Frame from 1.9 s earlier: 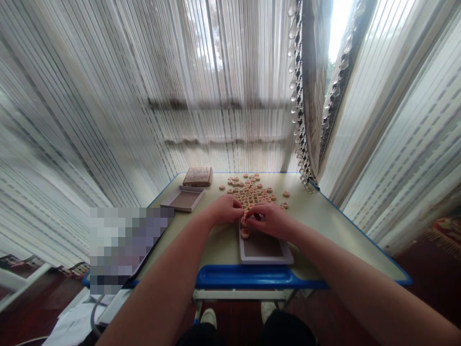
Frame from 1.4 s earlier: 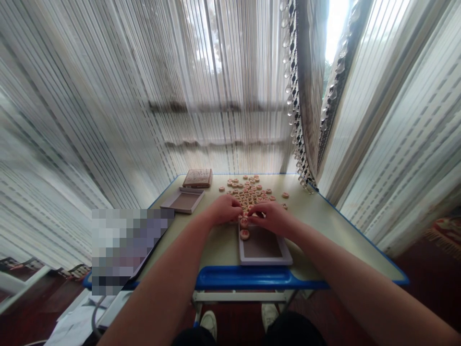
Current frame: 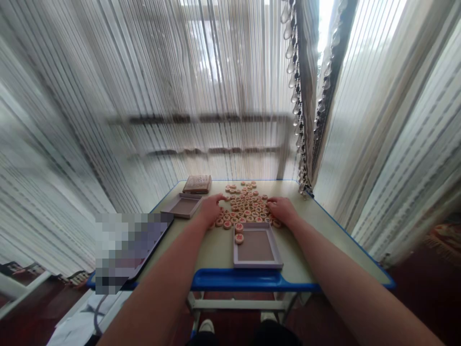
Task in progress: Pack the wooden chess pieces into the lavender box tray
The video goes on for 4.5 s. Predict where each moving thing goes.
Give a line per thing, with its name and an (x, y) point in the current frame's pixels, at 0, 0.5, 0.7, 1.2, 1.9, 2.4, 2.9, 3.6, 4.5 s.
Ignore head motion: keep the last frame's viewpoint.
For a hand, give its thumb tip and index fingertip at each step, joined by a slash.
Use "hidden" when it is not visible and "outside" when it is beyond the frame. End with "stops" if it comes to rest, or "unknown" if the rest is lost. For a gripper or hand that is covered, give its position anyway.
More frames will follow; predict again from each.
left hand: (218, 207)/(226, 200) (213, 208)/(219, 203) (214, 208)/(219, 203) (215, 206)/(220, 203) (224, 209)/(230, 208) (226, 204)/(231, 204) (229, 199)/(233, 199) (227, 207)/(233, 207) (229, 209)/(233, 210)

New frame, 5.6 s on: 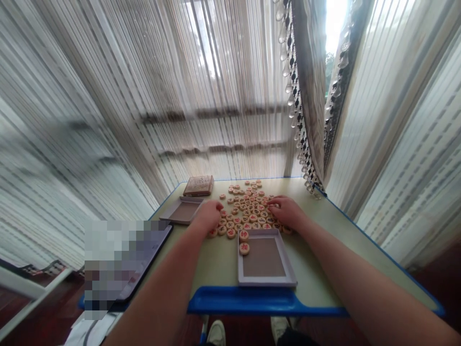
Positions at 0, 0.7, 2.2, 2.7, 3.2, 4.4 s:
left hand: (219, 210)/(224, 208) (217, 213)/(219, 213) (235, 212)/(239, 209) (236, 214)/(239, 214) (236, 213)/(238, 214) (238, 211)/(241, 207)
right hand: (271, 206)/(266, 205) (271, 207)/(267, 206) (262, 228)/(256, 230) (275, 207)/(270, 201) (276, 205)/(273, 204) (270, 206)/(266, 206)

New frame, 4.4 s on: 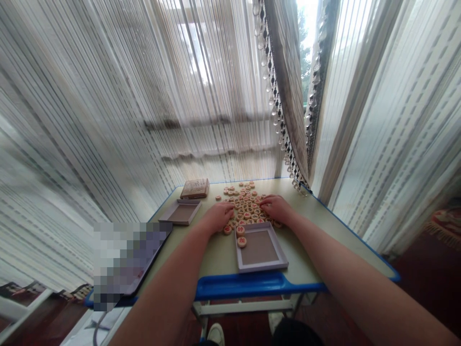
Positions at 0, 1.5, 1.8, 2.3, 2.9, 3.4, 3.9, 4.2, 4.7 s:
round wooden chess piece: hidden hidden hidden (234, 207) (244, 211) (245, 211) (243, 237) (243, 243) (242, 242)
left hand: (233, 211)/(236, 207) (235, 214)/(232, 214) (235, 215)/(233, 214) (236, 212)/(234, 208) (247, 215)/(245, 209) (244, 212)/(243, 215) (230, 206)/(225, 215) (228, 211)/(227, 218) (224, 210)/(224, 221)
right hand: (262, 205)/(259, 206) (266, 205)/(264, 204) (266, 205)/(265, 204) (263, 203)/(261, 200) (245, 215)/(246, 212) (246, 216)/(245, 210) (244, 241)/(241, 235) (245, 245)/(242, 244) (247, 243)/(244, 241)

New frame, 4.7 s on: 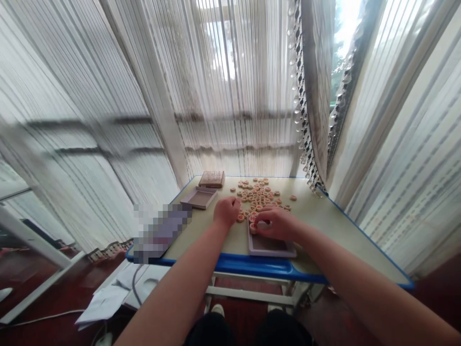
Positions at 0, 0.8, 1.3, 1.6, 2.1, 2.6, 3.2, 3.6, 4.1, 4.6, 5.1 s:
round wooden chess piece: hidden hidden hidden hidden hidden hidden hidden hidden hidden (276, 203) (274, 214)
left hand: (238, 198)/(237, 208) (239, 199)/(238, 210) (240, 199)/(238, 210) (241, 200)/(239, 212) (241, 201)/(239, 211) (231, 196)/(232, 197) (235, 203)/(242, 200) (234, 203)/(241, 201) (241, 205)/(246, 202) (236, 203)/(240, 203) (237, 203)/(240, 203)
right hand: (258, 230)/(255, 227) (258, 232)/(258, 224) (256, 225)/(256, 221) (261, 222)/(257, 226) (261, 221)/(258, 225) (281, 197)/(277, 197) (287, 200)/(281, 201) (276, 202)/(271, 204) (274, 205)/(270, 202) (276, 205)/(271, 202) (268, 218)/(263, 215)

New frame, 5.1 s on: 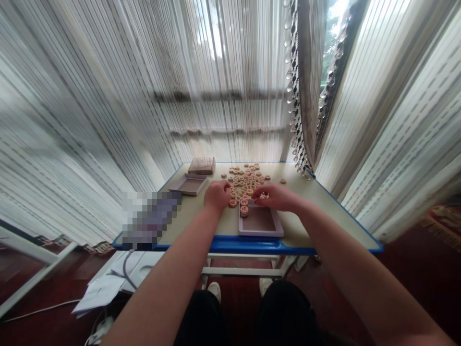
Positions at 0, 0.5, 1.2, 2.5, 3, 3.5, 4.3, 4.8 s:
lavender box tray: (259, 219) (259, 219) (261, 214) (258, 210) stops
round wooden chess piece: (263, 196) (255, 207) hidden (254, 208) (248, 210) stops
left hand: (226, 188)/(229, 188) (236, 192)/(237, 194) (239, 186)/(237, 196) stops
right hand: (257, 200)/(252, 198) (257, 203)/(252, 201) (251, 203)/(253, 202) (256, 210)/(254, 207) (252, 213)/(252, 208) (250, 214)/(250, 210) (247, 213)/(249, 210) (247, 214)/(246, 214)

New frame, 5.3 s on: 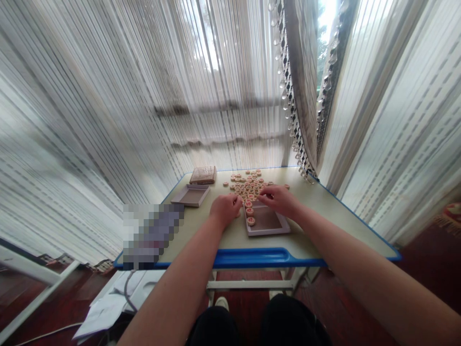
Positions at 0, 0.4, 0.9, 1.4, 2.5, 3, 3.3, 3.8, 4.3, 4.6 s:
left hand: (239, 198)/(237, 207) (236, 197)/(234, 207) (234, 200)/(237, 192) (234, 203)/(241, 203) (233, 203)/(241, 203) (230, 200)/(233, 197) (232, 199)/(233, 198) (230, 200)/(235, 200) (234, 207)/(236, 202) (230, 201)/(233, 200)
right hand: (257, 199)/(259, 201) (261, 204)/(260, 204) (279, 194)/(277, 192) (274, 196)/(272, 194) (272, 195)/(270, 196) (281, 195)/(282, 194) (280, 195)/(280, 192) (283, 194)/(285, 197) (281, 205)/(277, 197) (282, 200)/(279, 191)

